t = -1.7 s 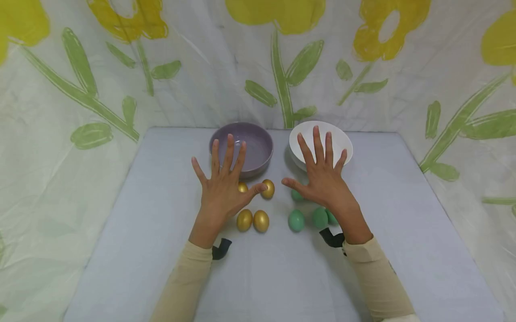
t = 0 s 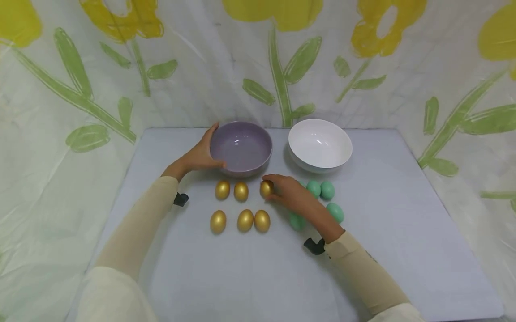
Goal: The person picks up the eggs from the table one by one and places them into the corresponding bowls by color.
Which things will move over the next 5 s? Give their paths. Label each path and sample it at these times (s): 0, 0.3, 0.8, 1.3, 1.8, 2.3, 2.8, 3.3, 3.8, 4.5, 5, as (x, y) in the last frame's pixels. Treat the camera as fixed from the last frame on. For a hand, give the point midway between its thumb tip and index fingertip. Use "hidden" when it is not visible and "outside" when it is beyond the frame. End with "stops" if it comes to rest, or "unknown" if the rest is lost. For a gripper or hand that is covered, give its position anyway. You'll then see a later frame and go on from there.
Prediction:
gold egg: (266, 189) (265, 188) (255, 170) (229, 145) (225, 146) (226, 145) (229, 146) (226, 155) stops
gold egg: (262, 221) (262, 221) (262, 221) (262, 221) (262, 221) (262, 221) (262, 221) (262, 221) (261, 220) (258, 154) (251, 150)
right hand: (261, 188) (261, 188) (251, 173) (225, 146) (221, 147) (223, 144) (234, 149) (253, 211) (258, 222) (254, 155) (247, 153)

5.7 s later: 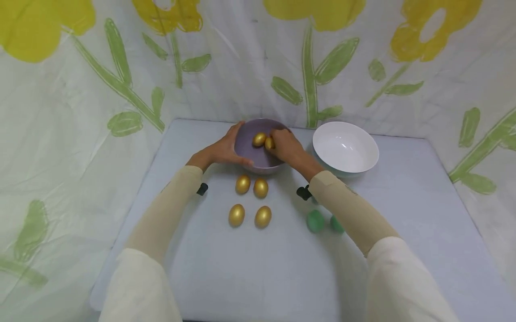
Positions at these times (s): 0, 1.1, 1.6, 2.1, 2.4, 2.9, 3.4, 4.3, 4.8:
gold egg: (263, 216) (263, 216) (263, 216) (263, 216) (263, 216) (263, 216) (274, 190) (279, 139) (277, 140)
right hand: (268, 145) (265, 137) (268, 158) (263, 206) (260, 217) (259, 216) (269, 192) (277, 139) (276, 139)

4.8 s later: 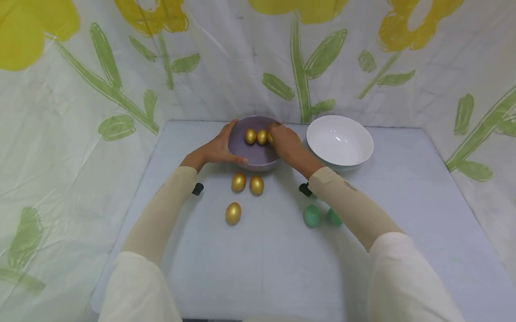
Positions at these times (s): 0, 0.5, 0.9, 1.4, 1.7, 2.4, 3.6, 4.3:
gold egg: (256, 185) (256, 185) (256, 185) (256, 185) (256, 185) (256, 185) (256, 166) (248, 147)
right hand: (269, 136) (267, 138) (267, 138) (263, 133) (254, 138) (250, 186) (253, 169) (245, 146)

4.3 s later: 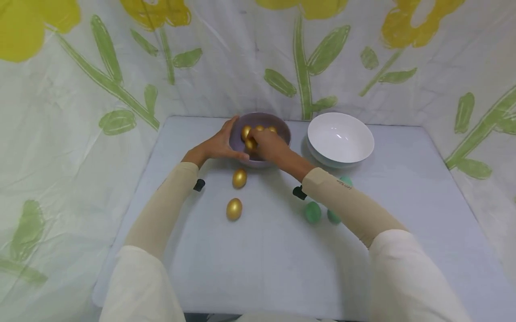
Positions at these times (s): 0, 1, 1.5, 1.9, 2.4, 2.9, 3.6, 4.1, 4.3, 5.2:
gold egg: (234, 209) (234, 209) (234, 209) (234, 209) (235, 210) (248, 186) (272, 140) (264, 145) stops
right hand: (247, 142) (246, 144) (241, 151) (229, 199) (229, 210) (243, 189) (265, 142) (260, 147) stops

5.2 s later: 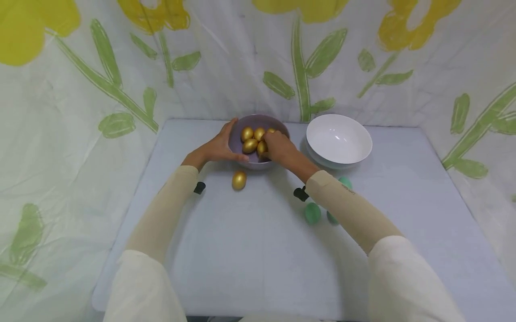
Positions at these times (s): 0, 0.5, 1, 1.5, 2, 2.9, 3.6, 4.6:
gold egg: (239, 181) (239, 181) (238, 181) (239, 180) (240, 181) (279, 127) (272, 146) (275, 148)
right hand: (259, 153) (248, 152) (235, 182) (233, 181) (235, 181) (274, 129) (270, 147) (270, 136)

